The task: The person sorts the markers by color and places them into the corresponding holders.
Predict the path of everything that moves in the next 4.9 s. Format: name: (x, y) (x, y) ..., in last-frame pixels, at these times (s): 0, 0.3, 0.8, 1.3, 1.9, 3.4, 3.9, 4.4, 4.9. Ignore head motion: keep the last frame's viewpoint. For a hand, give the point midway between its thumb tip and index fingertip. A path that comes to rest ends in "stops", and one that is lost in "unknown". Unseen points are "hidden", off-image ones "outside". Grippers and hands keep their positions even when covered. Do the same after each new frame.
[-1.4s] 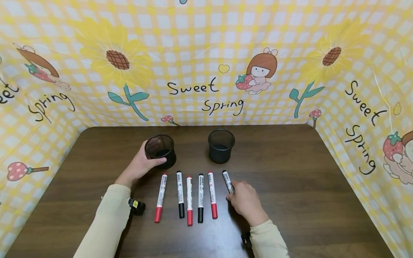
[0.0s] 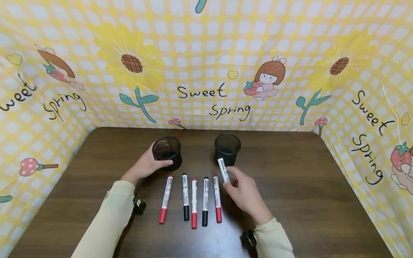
white marker with black cap: (225, 174) (219, 169) (216, 159) (207, 152) (191, 140) (159, 137) (158, 143) stops
right hand: (217, 177) (211, 172) (207, 158) (198, 153) (183, 141) (151, 137) (150, 143) (151, 146) (150, 139)

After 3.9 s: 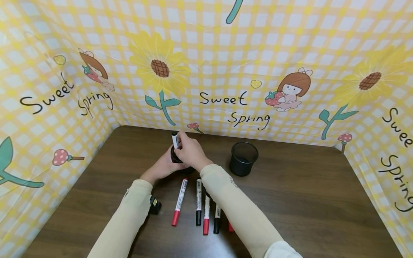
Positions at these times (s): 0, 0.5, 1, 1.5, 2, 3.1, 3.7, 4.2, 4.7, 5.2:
white marker with black cap: (176, 145) (174, 146) (175, 145) (190, 150) stops
white marker with black cap: (217, 216) (217, 216) (217, 216) (217, 216) (217, 216) (217, 216) (217, 216) (220, 210) (224, 200) (225, 201)
white marker with red cap: (230, 228) (230, 228) (230, 228) (230, 228) (230, 228) (230, 228) (230, 228) (230, 228) (240, 190) (240, 187)
right hand: (169, 144) (169, 148) (169, 141) (187, 132) (200, 157) (210, 187) (208, 190) (206, 194) (210, 198) (210, 196)

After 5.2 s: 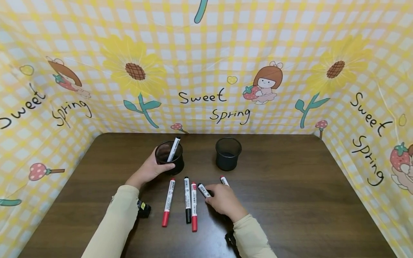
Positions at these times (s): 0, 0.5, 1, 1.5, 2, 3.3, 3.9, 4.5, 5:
white marker with black cap: (208, 196) (208, 196) (205, 182) (201, 169) (192, 154) (174, 133) (175, 136) (171, 142) (166, 151)
white marker with red cap: (225, 181) (225, 190) stops
right hand: (198, 193) (198, 193) (196, 177) (191, 161) (183, 145) (168, 128) (168, 131) (165, 139) (160, 147)

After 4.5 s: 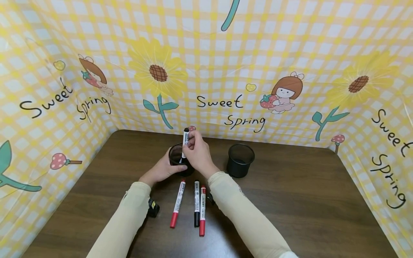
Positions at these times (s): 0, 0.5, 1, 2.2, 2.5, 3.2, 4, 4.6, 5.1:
white marker with black cap: (185, 144) (180, 152) (177, 155) (182, 150) stops
right hand: (180, 141) (174, 147) (172, 153) (187, 149) (190, 148) (188, 181) (189, 188) (183, 191) (179, 196)

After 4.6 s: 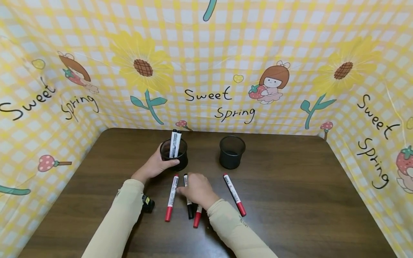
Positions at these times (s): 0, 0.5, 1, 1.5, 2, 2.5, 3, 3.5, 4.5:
white marker with black cap: (188, 196) (182, 197) (183, 196) (182, 194) (181, 185) (185, 163) (185, 145) (184, 130) (179, 138)
white marker with red cap: (199, 211) (204, 204) stops
right hand: (176, 186) (173, 191) (176, 191) (175, 189) (173, 180) (178, 157) (178, 139) (177, 128) (173, 135)

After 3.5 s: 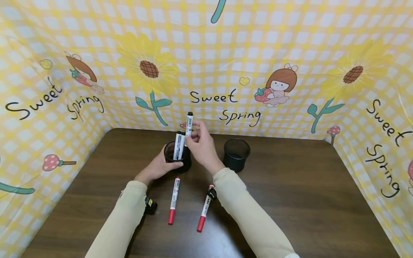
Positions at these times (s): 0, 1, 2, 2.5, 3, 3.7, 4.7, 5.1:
white marker with black cap: (188, 133) (183, 140) (183, 142) (186, 144) (186, 145) (184, 148) stops
right hand: (182, 130) (178, 137) (176, 137) (180, 131) (179, 131) (179, 135) (211, 124) (223, 138)

